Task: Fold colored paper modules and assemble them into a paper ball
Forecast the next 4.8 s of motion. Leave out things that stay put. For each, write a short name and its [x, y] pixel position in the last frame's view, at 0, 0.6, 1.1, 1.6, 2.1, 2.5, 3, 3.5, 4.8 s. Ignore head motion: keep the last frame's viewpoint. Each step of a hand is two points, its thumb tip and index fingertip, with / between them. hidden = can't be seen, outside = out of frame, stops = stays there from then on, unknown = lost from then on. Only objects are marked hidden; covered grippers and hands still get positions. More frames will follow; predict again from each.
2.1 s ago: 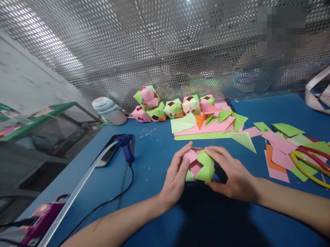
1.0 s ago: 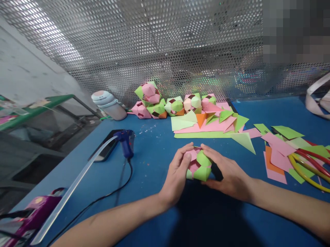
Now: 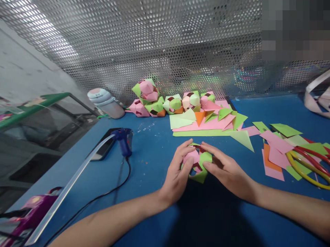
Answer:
left hand: [191, 158]/[195, 149] [192, 159]/[197, 152] [191, 157]/[197, 146] [194, 161]/[193, 144] [190, 157]/[190, 145] [192, 159]/[195, 148] [188, 155]/[193, 150] [186, 153]/[191, 145] [190, 155]/[196, 149]
right hand: [205, 163]/[200, 147] [205, 167]/[198, 156] [203, 167]/[197, 150] [206, 161]/[199, 147] [207, 161]/[200, 152] [205, 162]/[198, 149] [204, 166]/[197, 153] [205, 163]/[198, 150] [203, 165]/[196, 150]

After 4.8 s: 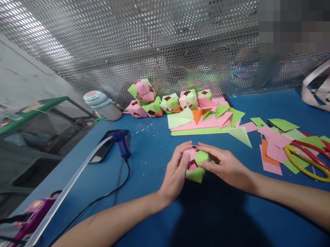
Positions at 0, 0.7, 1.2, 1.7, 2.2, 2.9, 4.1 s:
pink and green modular paper ball: [195, 164] [195, 157] [199, 152] stops
left hand: [187, 154]/[193, 148] [186, 150]/[189, 140] [197, 164]/[192, 137] [197, 164]/[192, 140] [195, 163]/[191, 139] stops
right hand: [201, 163]/[194, 148] [201, 172]/[199, 140] [204, 163]/[204, 134] [205, 164]/[205, 136] [209, 163]/[201, 147] [210, 160]/[200, 145] [208, 159]/[203, 137]

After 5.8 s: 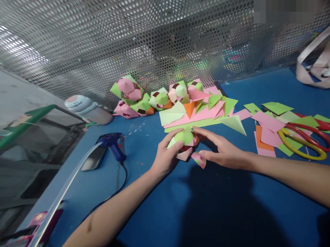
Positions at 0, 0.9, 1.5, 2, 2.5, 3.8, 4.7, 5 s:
pink and green modular paper ball: [184, 142] [186, 147] [171, 138] [173, 140] [176, 144] [185, 165] [173, 147] [173, 147]
small green and pink folded paper module: [199, 160] [199, 160] [199, 160] [199, 155] [208, 151] hidden [208, 144] [203, 146]
left hand: [183, 141]/[182, 130] [173, 135]/[182, 129] [159, 129]/[169, 125] [162, 133]/[165, 126] [164, 135]/[173, 130] [175, 142]/[186, 140] [161, 135]/[171, 133] [161, 135]/[170, 133]
right hand: [200, 153]/[194, 129] [189, 165]/[189, 127] [209, 155]/[197, 142] [207, 157]/[197, 147] [221, 146]/[209, 149] [201, 154]/[176, 141] [211, 147]/[206, 138] [209, 147]/[206, 143]

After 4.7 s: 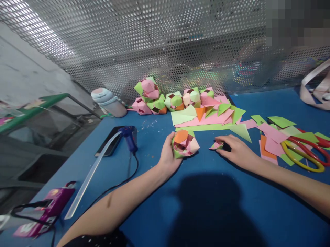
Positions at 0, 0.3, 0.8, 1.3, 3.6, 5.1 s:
pink and green modular paper ball: [185, 144] [185, 144] [185, 144] [185, 144] [188, 149] [192, 149]
small green and pink folded paper module: [217, 145] [213, 146] [215, 151] [215, 151] [196, 146] [197, 141]
left hand: [176, 132]/[185, 132] [176, 132]/[184, 131] [177, 132]/[186, 132] [177, 132]/[182, 131] [181, 139]/[186, 133] [196, 157]/[187, 129]
right hand: [219, 149]/[215, 141] [218, 148]/[214, 145] [220, 146]/[212, 138] [216, 153]/[210, 150] [199, 151]/[197, 144] [201, 143]/[197, 139]

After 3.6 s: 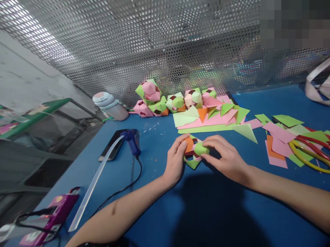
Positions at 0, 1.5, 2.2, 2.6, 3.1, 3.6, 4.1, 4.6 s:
pink and green modular paper ball: [193, 152] [197, 152] [199, 152] stops
left hand: [185, 142]/[190, 136] [201, 160]/[190, 131] [204, 164]/[193, 132] [204, 163]/[192, 131] [207, 168]/[193, 133] [209, 170]/[194, 132] [206, 166]/[190, 131] [204, 167]/[200, 141]
right hand: [204, 154]/[202, 147] [207, 146]/[202, 142] [208, 142]/[204, 143] [207, 146]/[203, 143] [208, 146]/[205, 142] [209, 148]/[203, 142] stops

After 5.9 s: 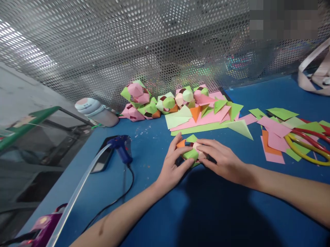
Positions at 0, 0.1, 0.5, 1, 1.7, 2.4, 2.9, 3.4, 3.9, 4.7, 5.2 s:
pink and green modular paper ball: [190, 150] [191, 150] [192, 151] [191, 151] [190, 152] [191, 153] [191, 154] [193, 154] [194, 153] [196, 163] [197, 166]
left hand: [191, 160]/[193, 150] [191, 160]/[193, 150] [190, 161]/[192, 149] [189, 160]/[192, 151] [188, 160]/[191, 152] [189, 160]/[191, 152] [189, 161]/[191, 151] [191, 162]/[193, 152] [189, 162]/[192, 151] [180, 157]/[189, 151] [179, 161]/[190, 155]
right hand: [204, 158]/[194, 148] [204, 158]/[194, 147] [205, 158]/[195, 147] [204, 158]/[196, 147] [205, 158]/[196, 146] [204, 159]/[195, 146] [203, 158]/[194, 145] [203, 161]/[193, 149] [207, 156]/[195, 146] [201, 157]/[192, 144] [201, 186]/[195, 151]

